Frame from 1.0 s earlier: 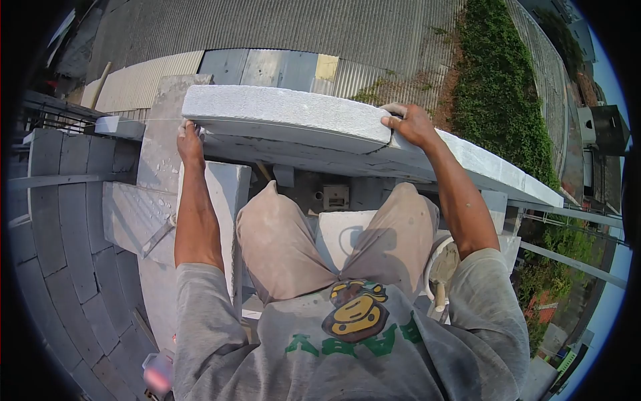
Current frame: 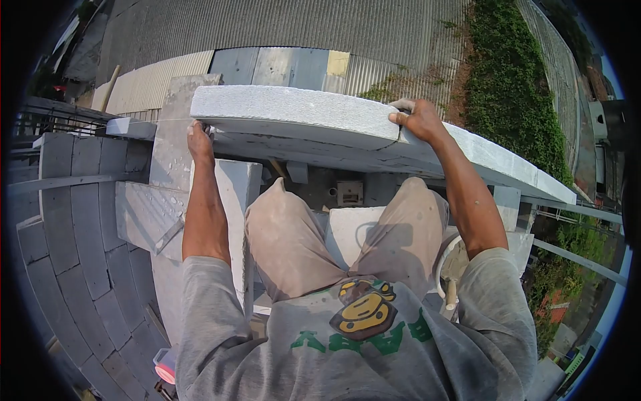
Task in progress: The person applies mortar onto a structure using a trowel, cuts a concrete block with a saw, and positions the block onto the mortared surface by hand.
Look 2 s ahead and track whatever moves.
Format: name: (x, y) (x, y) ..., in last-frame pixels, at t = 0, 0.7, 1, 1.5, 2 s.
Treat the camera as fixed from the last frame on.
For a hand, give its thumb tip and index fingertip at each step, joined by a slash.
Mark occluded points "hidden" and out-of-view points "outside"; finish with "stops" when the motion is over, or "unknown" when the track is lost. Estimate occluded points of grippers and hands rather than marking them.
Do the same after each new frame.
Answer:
left hand: (196, 121)/(202, 117) (192, 116)/(196, 119) (203, 103)/(199, 113) stops

